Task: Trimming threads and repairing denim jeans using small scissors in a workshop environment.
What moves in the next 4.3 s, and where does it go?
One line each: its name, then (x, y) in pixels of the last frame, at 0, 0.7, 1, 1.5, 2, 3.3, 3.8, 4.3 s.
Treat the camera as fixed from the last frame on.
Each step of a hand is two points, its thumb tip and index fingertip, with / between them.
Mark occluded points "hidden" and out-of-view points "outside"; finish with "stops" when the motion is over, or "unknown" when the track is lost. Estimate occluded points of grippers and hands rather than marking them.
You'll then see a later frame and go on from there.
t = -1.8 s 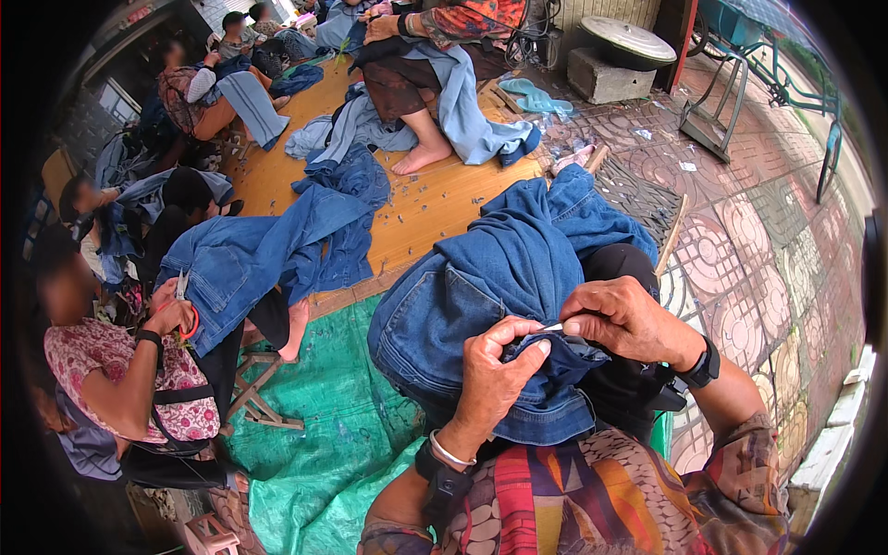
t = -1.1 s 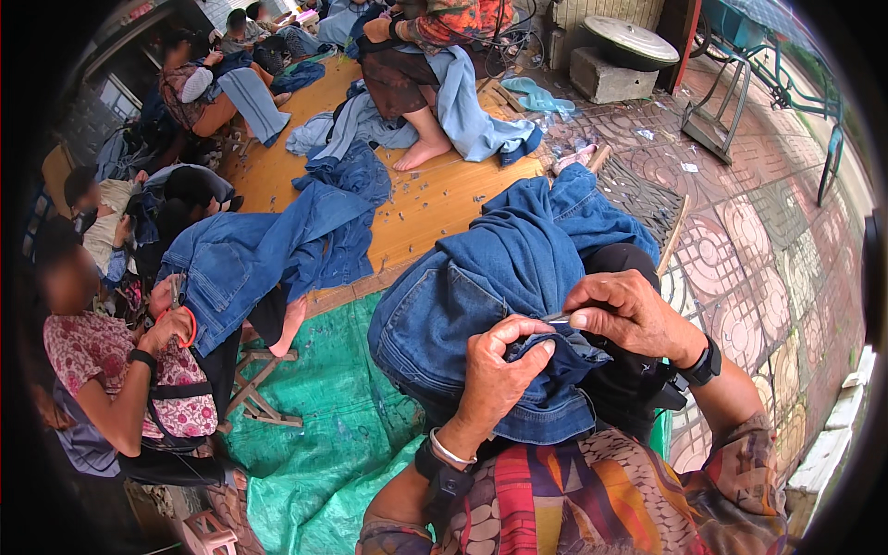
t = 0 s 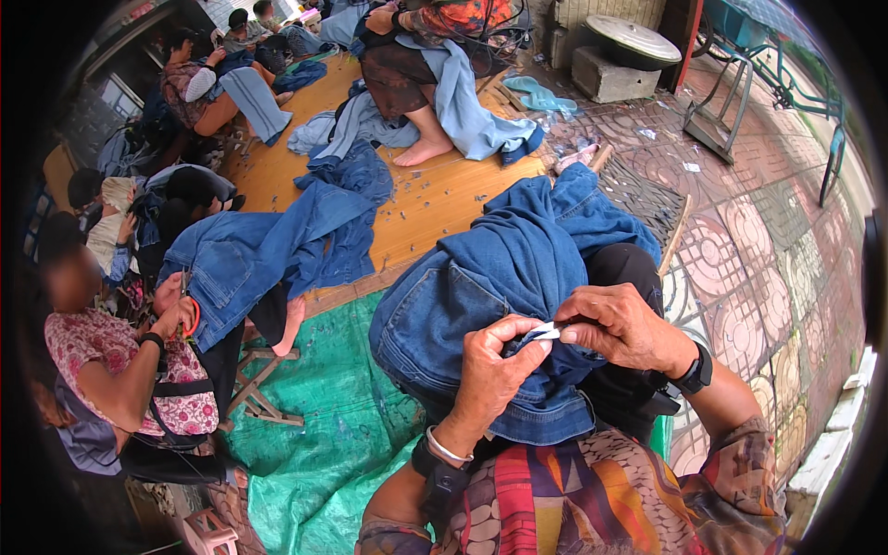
small red thread snips: (552, 330) (552, 329) (555, 331) (566, 326) (563, 389) (610, 352) (597, 331) (596, 327)
left hand: (546, 343)/(547, 330) (548, 343)/(549, 330) (549, 343)/(549, 330) (534, 388)/(506, 340) (509, 368)/(495, 339) (545, 361)/(539, 342) (541, 340)/(533, 325) (540, 341)/(533, 337)
right hand: (565, 339)/(566, 320) (565, 338)/(569, 322) (567, 337)/(573, 322) (552, 346)/(551, 322) (560, 392)/(546, 375) (589, 355)/(586, 333) (566, 339)/(571, 321) (563, 339)/(572, 320)

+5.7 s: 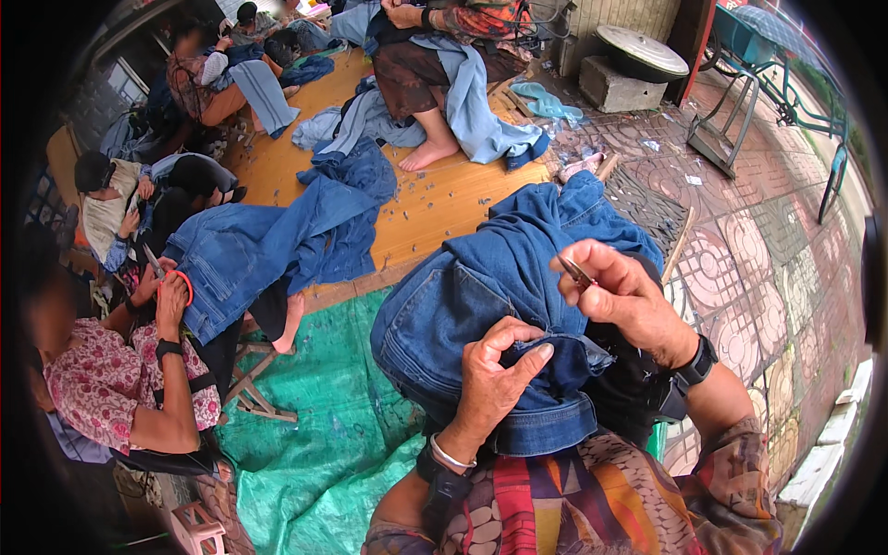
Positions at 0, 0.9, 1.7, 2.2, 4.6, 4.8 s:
blue denim jeans: (502, 294) (504, 295) (502, 296) (502, 297) (535, 307) (513, 312)
small red thread snips: (577, 273) (561, 338) (557, 339) (553, 337) (712, 289) (671, 369)
left hand: (551, 347)/(544, 336) (551, 350)/(546, 337) (553, 351)/(547, 340) (555, 351)/(548, 338) (525, 432)/(512, 386) (528, 426)/(501, 380)
right hand: (576, 297)/(563, 290) (572, 347)/(572, 327) (570, 348)/(569, 330) (567, 346)/(567, 328) (696, 280)/(676, 257) (639, 374)/(625, 340)

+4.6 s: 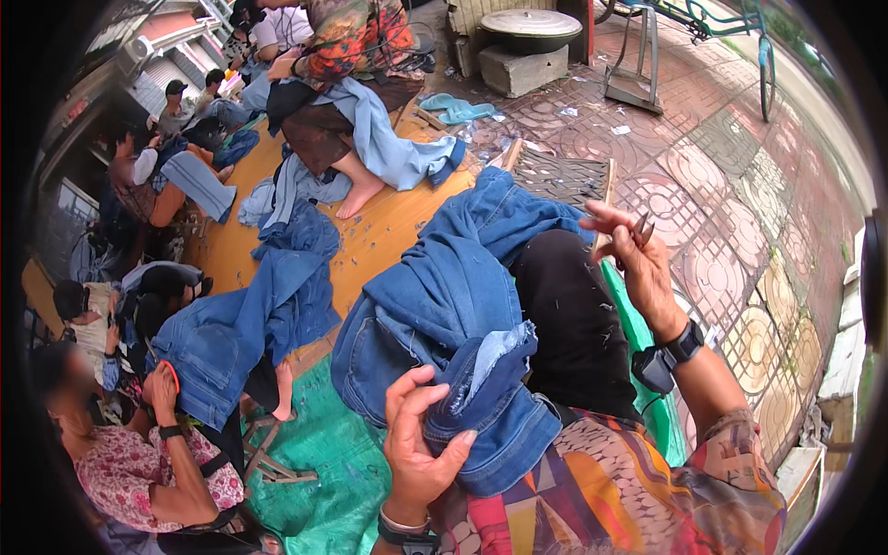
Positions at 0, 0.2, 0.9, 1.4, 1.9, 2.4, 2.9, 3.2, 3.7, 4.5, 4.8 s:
blue denim jeans: (447, 312) (437, 322) (430, 329) (426, 326) (422, 322) (427, 317) (428, 319) (431, 318) (438, 306) stops
small red thread snips: (641, 233) (601, 333) (573, 388) (555, 341) (507, 354) (514, 365) (544, 351) (558, 315) (518, 304) (532, 368) (516, 384)
left hand: (475, 429)/(445, 390) (486, 423)/(443, 386) (468, 422)/(464, 412) (491, 411)/(470, 395) (491, 385)/(478, 376) (494, 383)/(476, 379) (505, 401)/(481, 385) (497, 437)/(478, 413) (470, 426)/(452, 419) (484, 420)/(456, 391) (482, 417)/(459, 394)
right hand: (617, 231)/(593, 215) (566, 348)/(543, 318) (549, 392)/(541, 387) (539, 367)/(532, 331) (520, 381)/(505, 344) (527, 382)/(523, 356) (535, 381)/(530, 339) (537, 342)/(528, 316) (511, 307)/(497, 336) (523, 399)/(508, 349) (523, 400)/(512, 370)

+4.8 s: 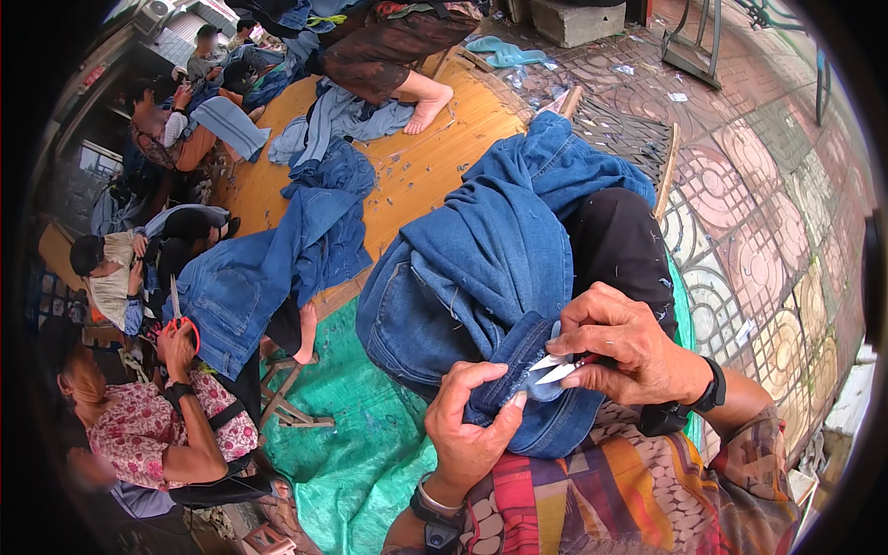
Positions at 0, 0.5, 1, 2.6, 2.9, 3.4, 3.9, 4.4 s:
small red thread snips: (562, 366) (557, 364) (575, 322) (624, 219) (620, 238) (554, 308) (558, 344) (634, 237)
left hand: (518, 396)/(497, 369) (521, 393)/(502, 371) (510, 395)/(494, 374) (444, 368)/(445, 335) (433, 355)/(435, 323) (490, 401)/(469, 348) (452, 366)/(453, 326) (454, 342)/(448, 326)
right hand: (567, 384)/(559, 350) (561, 376)/(556, 351) (575, 343)/(568, 315) (602, 216)/(582, 209) (593, 263)/(560, 260) (542, 372)/(511, 330) (536, 364)/(556, 338) (587, 247)/(594, 208)

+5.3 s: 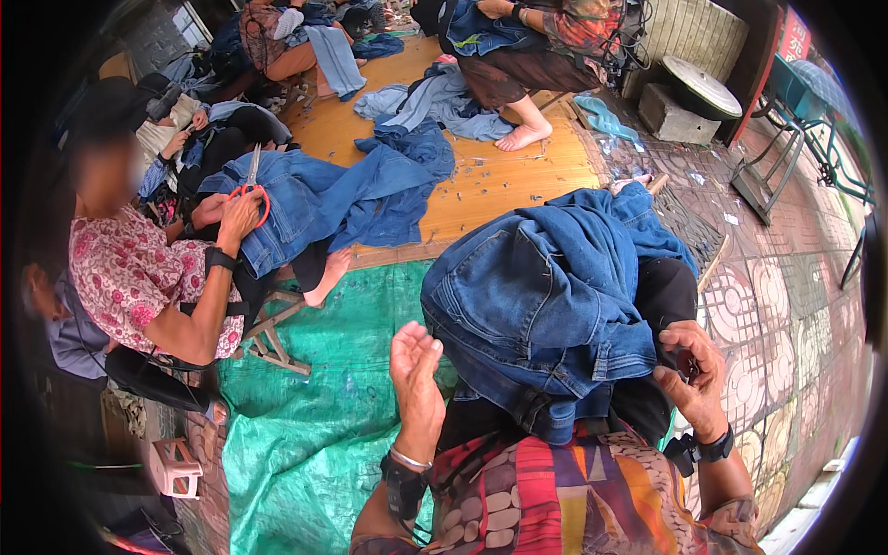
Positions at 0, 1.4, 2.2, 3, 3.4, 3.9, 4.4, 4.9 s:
blue denim jeans: (544, 298) (519, 287) (508, 291) (524, 251) (521, 273) (517, 270) stops
small red thread snips: (681, 364) (607, 253) (545, 268) (568, 274) (547, 266) (528, 287) stops
left hand: (440, 341)/(428, 328) (446, 373)/(439, 339) (462, 378)/(459, 367) (528, 295)/(522, 286) (504, 288)/(501, 294) stops
right hand: (654, 377)/(665, 344) (561, 267)/(561, 229) (509, 282)/(518, 280) (531, 284)/(543, 284) (543, 271)/(547, 260) (545, 297)/(545, 281) (546, 292)/(549, 281) (539, 294)/(545, 282)

